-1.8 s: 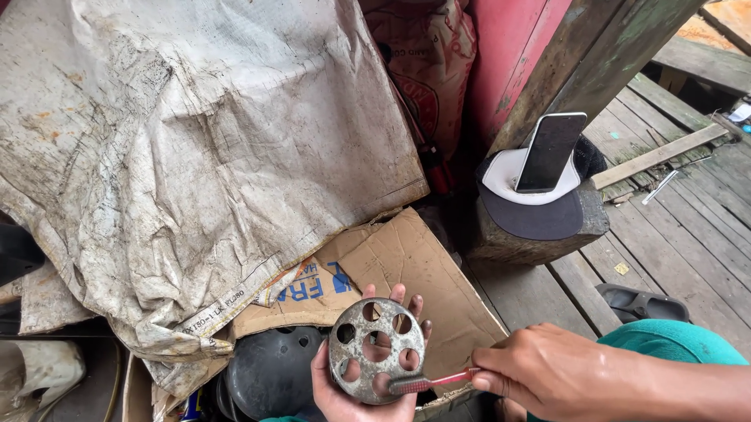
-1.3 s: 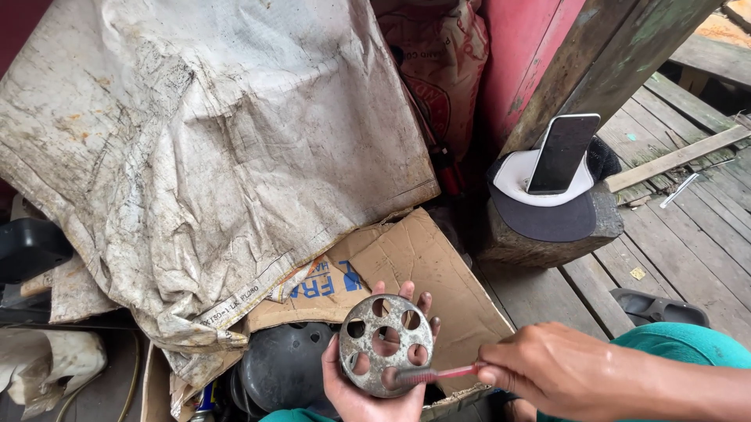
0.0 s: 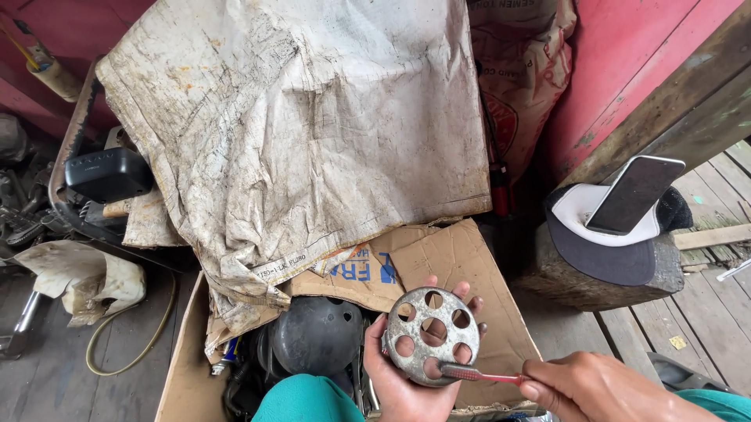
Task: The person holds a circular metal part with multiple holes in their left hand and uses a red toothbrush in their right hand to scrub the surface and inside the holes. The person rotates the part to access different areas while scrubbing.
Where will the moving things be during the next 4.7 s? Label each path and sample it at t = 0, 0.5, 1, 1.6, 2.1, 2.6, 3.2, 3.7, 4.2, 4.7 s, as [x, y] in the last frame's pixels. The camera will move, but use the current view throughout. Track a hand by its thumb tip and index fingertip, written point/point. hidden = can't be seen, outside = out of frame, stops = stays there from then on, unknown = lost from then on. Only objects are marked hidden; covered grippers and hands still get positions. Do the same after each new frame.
red toothbrush: [495, 377] [501, 371] [504, 341] [501, 331] [494, 372] [492, 349] [485, 367] [481, 368] [490, 357] [494, 331]
right hand: [522, 384]/[548, 394] [530, 381]/[558, 390] [539, 353]/[544, 357] [532, 354]/[550, 367] [527, 383]/[548, 396] [530, 368]/[551, 379] [523, 376]/[538, 388] [517, 376]/[533, 385] [519, 370]/[543, 383] [524, 350]/[545, 365]

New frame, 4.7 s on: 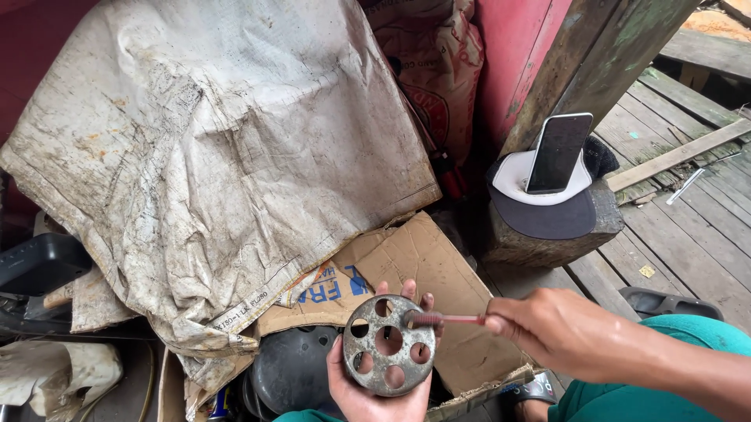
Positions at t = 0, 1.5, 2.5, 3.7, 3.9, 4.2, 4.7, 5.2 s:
red toothbrush: [458, 319] [451, 361] [455, 362] [458, 363] [463, 311] [455, 370] [460, 346] [463, 312]
right hand: [487, 330]/[511, 338] [480, 365]/[500, 365] [484, 361]/[506, 367] [487, 367]/[505, 368] [490, 327]/[512, 338] [485, 370]/[506, 370] [484, 354]/[505, 358] [493, 328]/[515, 336]

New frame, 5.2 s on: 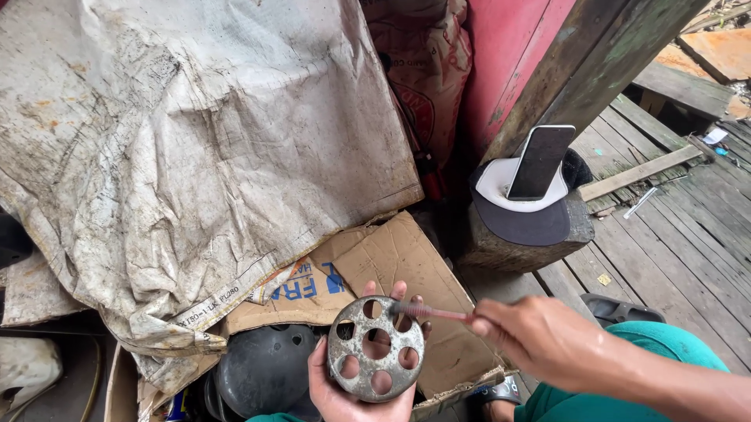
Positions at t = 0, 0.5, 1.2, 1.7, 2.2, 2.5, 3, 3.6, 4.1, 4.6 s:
red toothbrush: [445, 314] [446, 308] [443, 346] [452, 310] [456, 327] [457, 304] [460, 299] [459, 342] [459, 321] [462, 291]
right hand: [474, 331]/[495, 339] [473, 323]/[487, 333] [476, 357]/[488, 359] [484, 334]/[493, 342] [487, 344]/[498, 348] [488, 324]/[504, 332] [488, 321]/[500, 326] [484, 345]/[488, 351] [486, 328]/[495, 335] [490, 310]/[497, 315]

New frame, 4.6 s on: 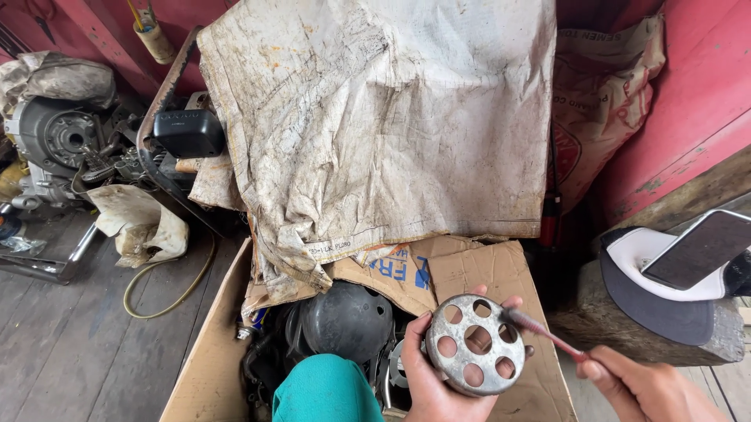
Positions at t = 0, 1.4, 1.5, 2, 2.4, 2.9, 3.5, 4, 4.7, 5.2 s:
red toothbrush: [554, 340] [538, 361] [529, 383] [538, 367] [530, 376] [533, 365] [541, 352] [518, 377] [540, 349] [534, 357]
right hand: [581, 372]/[586, 382] [567, 386]/[572, 398] [559, 396]/[563, 407] [567, 385]/[579, 396] [562, 394]/[569, 404] [564, 387]/[576, 401] [568, 384]/[578, 396] [553, 398]/[572, 413] [570, 385]/[578, 391] [566, 389]/[580, 404]

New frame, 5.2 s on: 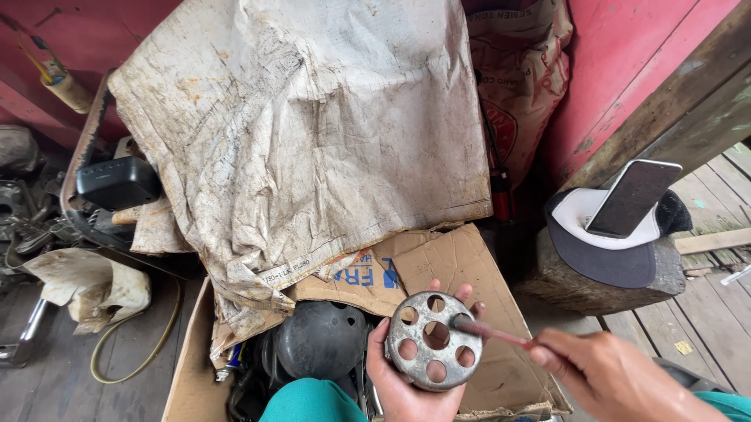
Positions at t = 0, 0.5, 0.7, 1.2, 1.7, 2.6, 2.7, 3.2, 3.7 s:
round metal part with holes: [434, 339] [433, 340] [436, 345] [445, 346] [463, 358] [467, 359] stops
red toothbrush: [501, 335] [491, 368] [497, 344] [492, 356] [498, 361] [507, 364] [511, 353] [506, 381] [508, 363]
left hand: [388, 320]/[435, 284] [388, 323]/[435, 288] [390, 322]/[439, 289] [399, 323]/[447, 293] [427, 328]/[469, 297] [449, 327]/[473, 302] stops
right hand: [533, 360]/[549, 370] [523, 376]/[544, 388] [528, 366]/[545, 378] [531, 376]/[542, 384] [528, 381]/[546, 395] [538, 378]/[551, 389] [542, 369]/[556, 380] [534, 385]/[541, 393] [537, 371]/[544, 383]

